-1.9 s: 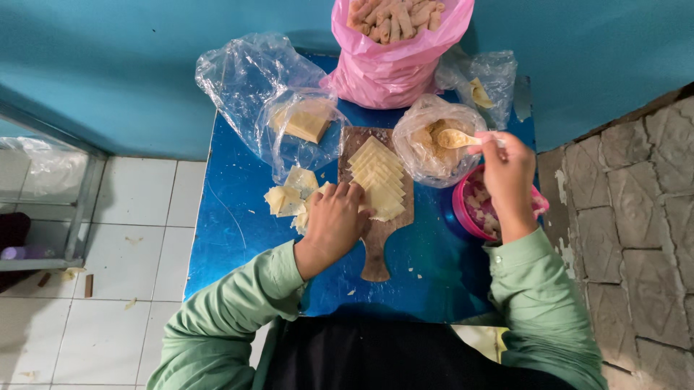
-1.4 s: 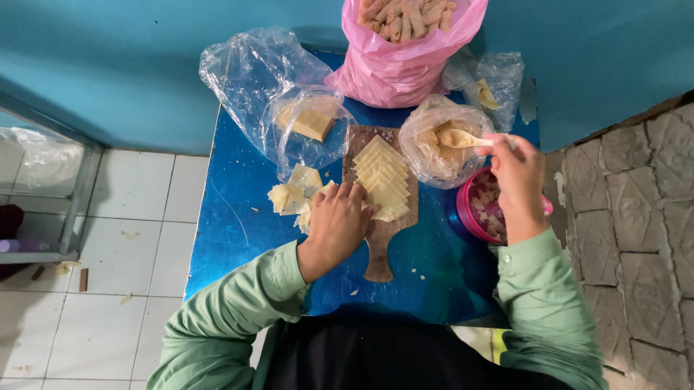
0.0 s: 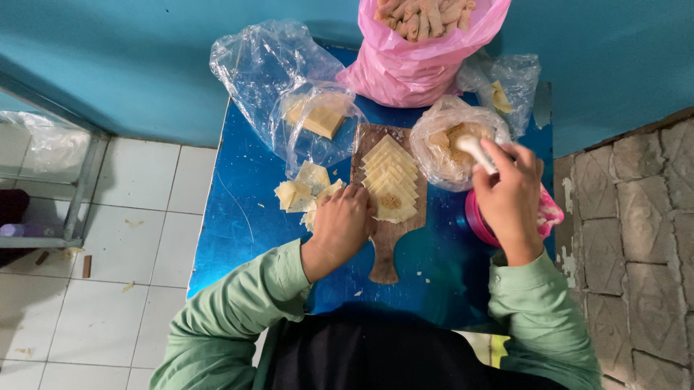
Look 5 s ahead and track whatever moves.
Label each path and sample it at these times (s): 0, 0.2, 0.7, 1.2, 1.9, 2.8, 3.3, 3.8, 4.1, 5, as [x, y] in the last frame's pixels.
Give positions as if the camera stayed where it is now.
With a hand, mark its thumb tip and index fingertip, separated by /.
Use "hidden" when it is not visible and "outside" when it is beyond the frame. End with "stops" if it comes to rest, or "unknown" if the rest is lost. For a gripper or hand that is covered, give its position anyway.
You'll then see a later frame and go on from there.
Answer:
left hand: [370, 211]/[364, 204] [370, 208]/[364, 200] [372, 205]/[365, 201] [374, 203]/[367, 201] [372, 204]/[365, 200] [384, 206]/[387, 191] [380, 212]/[386, 195] [379, 219]/[385, 197] [387, 211]/[385, 199] [390, 203]/[390, 196]
right hand: [477, 166]/[482, 139] [447, 197]/[433, 180] [463, 213]/[468, 196] [469, 230]/[487, 213] [417, 231]/[394, 208] [405, 216]/[413, 206] [398, 207]/[405, 195] [409, 216]/[401, 204] [406, 211]/[409, 202] [404, 198]/[410, 193]

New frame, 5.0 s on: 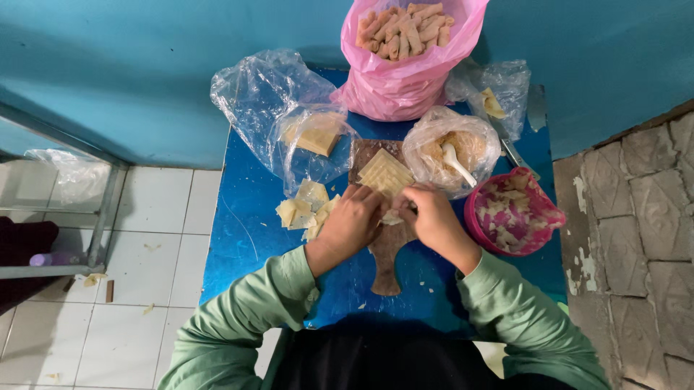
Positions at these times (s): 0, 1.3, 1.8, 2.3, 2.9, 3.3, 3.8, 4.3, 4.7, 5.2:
pale yellow spring roll wrapper: [391, 206] [388, 204] [390, 204] [386, 203] [389, 201] [389, 195] [386, 191] [395, 182] [395, 181] [412, 40]
left hand: [381, 215]/[381, 209] [377, 210]/[379, 196] [377, 215]/[378, 199] [372, 208]/[375, 197] [373, 206]/[379, 193] [370, 201]/[380, 190] [370, 199]/[376, 181] [381, 215]/[383, 181] [387, 201]/[386, 187] [414, 110]/[432, 66]
right hand: [396, 210]/[401, 205] [392, 201]/[395, 197] [397, 199]/[392, 193] [394, 201]/[386, 194] [391, 204]/[391, 196] [398, 200]/[386, 190] [397, 204]/[385, 185] [416, 198]/[414, 187] [505, 219]/[504, 205] [483, 260]/[500, 233]

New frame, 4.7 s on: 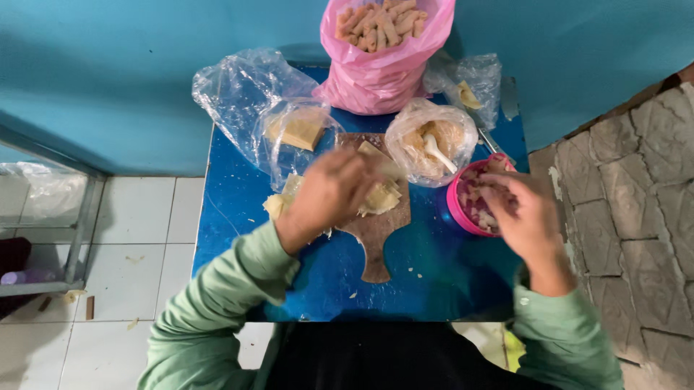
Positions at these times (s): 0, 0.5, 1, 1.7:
pale yellow spring roll wrapper: [380, 168] [388, 31] [382, 31] [382, 31]
left hand: [373, 180]/[371, 166] [393, 91]/[408, 46] [357, 203]/[350, 189] [349, 203]/[339, 189]
right hand: [484, 194]/[482, 182] [467, 239]/[481, 213] [413, 220]/[400, 197] [389, 212]/[366, 188]

